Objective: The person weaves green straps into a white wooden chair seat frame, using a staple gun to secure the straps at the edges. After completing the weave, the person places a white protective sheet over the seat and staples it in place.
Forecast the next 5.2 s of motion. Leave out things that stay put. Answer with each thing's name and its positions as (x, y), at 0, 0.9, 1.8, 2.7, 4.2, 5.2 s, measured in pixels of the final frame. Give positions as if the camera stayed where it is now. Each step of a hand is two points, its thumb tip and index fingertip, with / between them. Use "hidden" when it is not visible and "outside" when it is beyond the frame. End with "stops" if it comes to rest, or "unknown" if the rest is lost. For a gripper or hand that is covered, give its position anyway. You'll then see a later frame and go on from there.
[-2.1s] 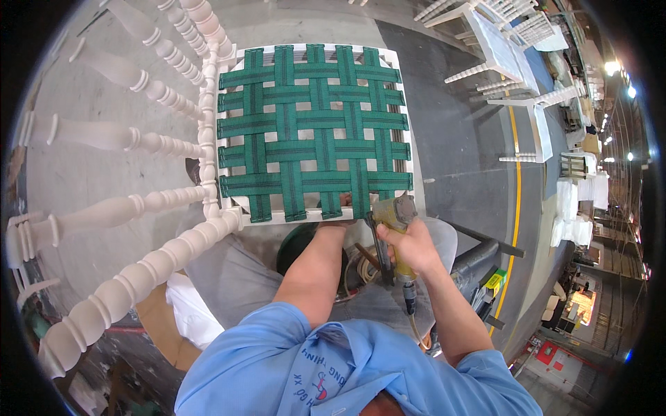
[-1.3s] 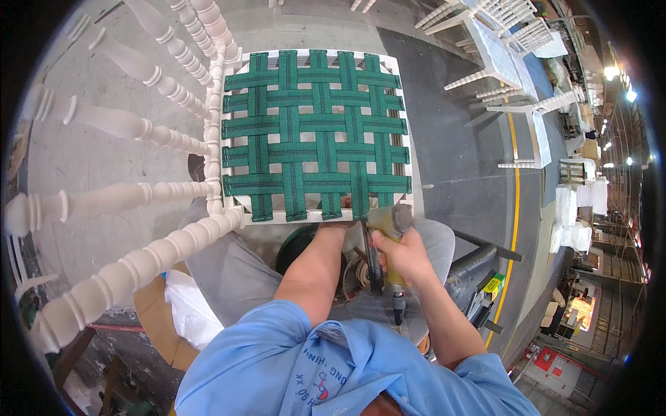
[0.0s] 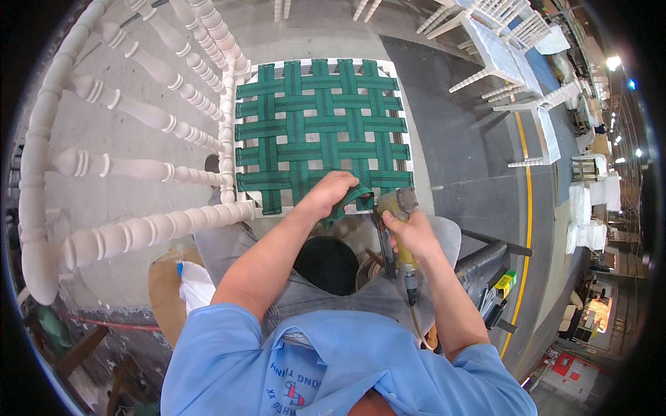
yellow pneumatic staple gun: (396, 229) (377, 231) (489, 308) stops
red-handled scissors: hidden hidden (463, 339) (464, 334) (403, 219) (472, 340)
long green webbing strap: (350, 200) (347, 202) (341, 219) (347, 225) (342, 211) (357, 218)
left hand: (358, 179)/(362, 185) (357, 178)/(362, 185) (344, 215)/(340, 196) (353, 216)/(353, 216) (351, 189)/(359, 190) (355, 208)/(363, 194)
right hand: (383, 214)/(386, 217) (367, 216)/(371, 215) (485, 283)/(477, 284) (451, 335)/(466, 326) (390, 219)/(386, 204) (470, 331)/(480, 322)

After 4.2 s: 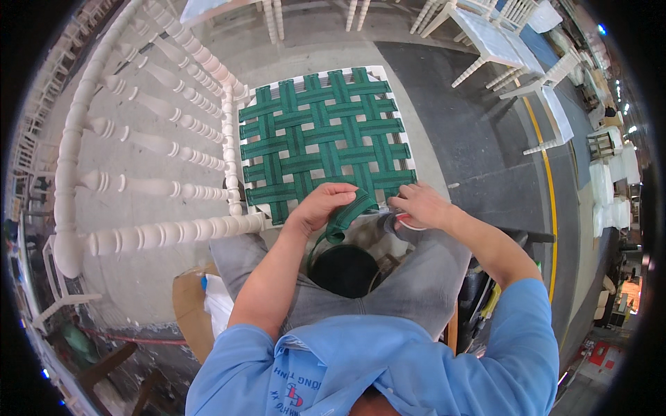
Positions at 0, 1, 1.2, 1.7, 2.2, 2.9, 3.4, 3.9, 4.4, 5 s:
red-handled scissors: (402, 215) (494, 339) (498, 343) (509, 356) (509, 356) (509, 356) hidden hidden hidden hidden
long green webbing strap: (348, 215) (359, 220) (355, 216) (402, 226) (499, 233) (389, 255) (378, 255) (322, 252) (276, 236) (205, 223)
left hand: (354, 194)/(363, 194) (356, 210)/(363, 196) (365, 207)/(364, 195) (322, 243)/(322, 208) (381, 269)/(383, 266) (395, 266)/(393, 265) (348, 259)/(369, 241) (268, 220)/(280, 210) (239, 217)/(243, 198) (215, 208)/(217, 201)
right hand: (400, 220)/(394, 205) (494, 330)/(504, 320) (476, 274)/(486, 259) (416, 215)/(395, 207) (575, 207)/(567, 191) (401, 217)/(381, 226) (377, 271)/(356, 287) (389, 206)/(384, 192) (407, 161)/(401, 161) (395, 180)/(387, 185)

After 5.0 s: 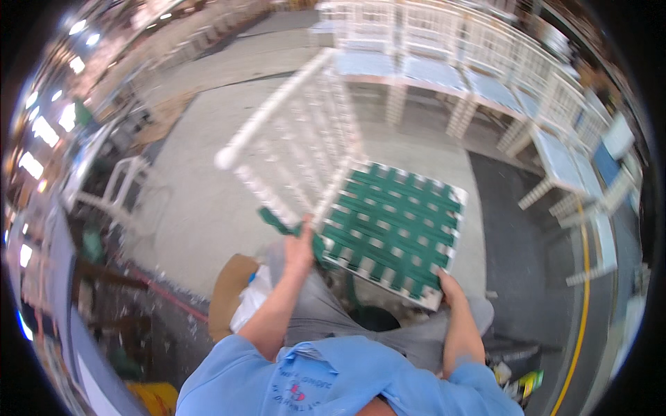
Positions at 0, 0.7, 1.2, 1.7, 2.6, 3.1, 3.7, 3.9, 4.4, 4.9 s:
long green webbing strap: (293, 229) (283, 230) (349, 283) (384, 259) (436, 271) (400, 254) (394, 244) (393, 244) (408, 250) (409, 241)
left hand: (308, 222)/(307, 221) (320, 221)/(319, 236) (359, 264)/(367, 258) (357, 211)/(367, 213) (401, 234)/(399, 235) (404, 237)/(400, 237) (392, 230)/(388, 238) (395, 228)/(390, 235) (390, 207)/(391, 211) (409, 197)/(405, 205)
right hand: (434, 268)/(427, 272) (427, 255)/(429, 251) (430, 255)/(430, 249) (414, 292)/(413, 293) (472, 299)/(473, 295) (394, 248)/(386, 249) (405, 225)/(392, 235) (403, 225)/(390, 234) (407, 292)/(407, 282) (432, 247)/(427, 235)

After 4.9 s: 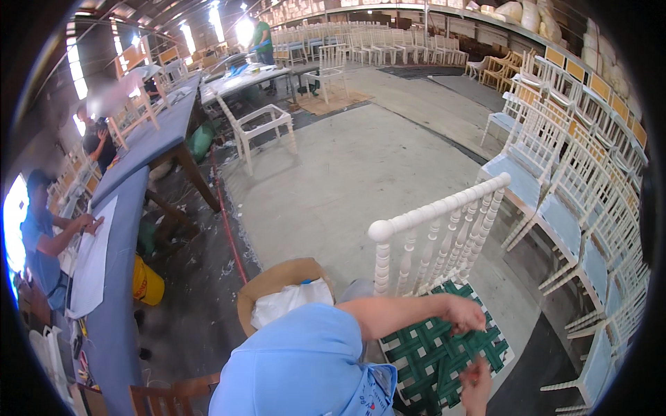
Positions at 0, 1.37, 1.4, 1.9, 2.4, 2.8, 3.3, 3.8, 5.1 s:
long green webbing strap: (454, 359) (446, 356) (445, 356) (449, 355) (445, 356) (447, 354) (447, 355) (443, 353) (446, 333)
left hand: (482, 328)/(475, 331) (457, 337)/(451, 342) (456, 337)/(450, 342) (457, 340)/(449, 344) (450, 342)/(451, 341) (449, 345)/(451, 344) (447, 345)/(451, 341) (436, 348)/(444, 344) (453, 300)/(455, 286)
right hand: (464, 375)/(468, 365) (460, 341)/(464, 339) (459, 342)/(462, 340) (460, 348)/(461, 344) (458, 351)/(462, 347) (457, 352)/(463, 346) (459, 348)/(463, 343) (453, 324)/(453, 323) outside

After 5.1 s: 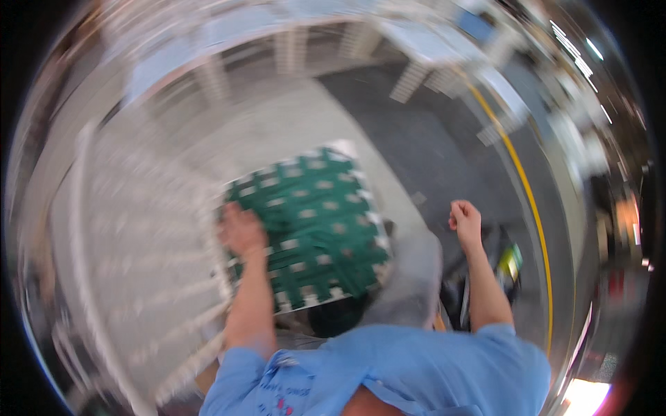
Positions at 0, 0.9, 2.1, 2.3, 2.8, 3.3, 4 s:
yellow pneumatic staple gun: hidden (490, 274) (251, 190) (249, 193) (248, 197) (252, 192) (483, 231)
long green webbing strap: (286, 227) (293, 222) (311, 228) (310, 228) (311, 228) (309, 226) (288, 223)
left hand: (247, 212)/(232, 203) (254, 211)/(234, 199) (253, 208)/(237, 197) (248, 209)/(240, 200) (248, 212)/(244, 205) (247, 212)/(244, 205) (226, 201)/(223, 196)
right hand: (453, 203)/(450, 203) (481, 278)/(488, 260) (231, 191)/(241, 191) (229, 193)/(238, 194) (228, 200)/(238, 198) (233, 196)/(242, 192) (470, 219)/(474, 216)

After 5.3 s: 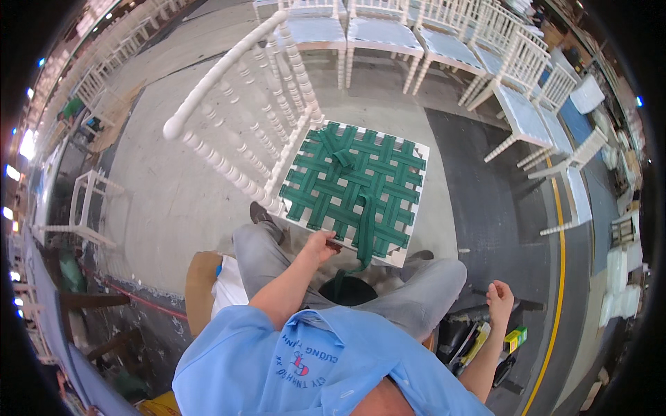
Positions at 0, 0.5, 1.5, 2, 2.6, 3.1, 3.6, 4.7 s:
yellow pneumatic staple gun: (476, 342) (476, 342) (476, 342) (476, 342) (476, 342) (476, 342) (476, 342) (458, 291)
long green webbing strap: (362, 203) (348, 202) (368, 209) (364, 230) (363, 227) (362, 221) (350, 235) (365, 217)
left hand: (335, 228)/(338, 229) (336, 189)/(323, 182) (349, 226)/(340, 232) (328, 212)/(320, 223) (326, 212)/(320, 223) (381, 259)/(366, 271) (365, 255)/(349, 265) (377, 261)/(365, 266)
right hand: (491, 285)/(493, 282) (476, 286)/(477, 283) (371, 217)/(367, 226) (376, 266)/(372, 277) (371, 264)/(371, 271) (370, 267)/(369, 267) (400, 264)/(400, 257) (456, 277)/(459, 269)

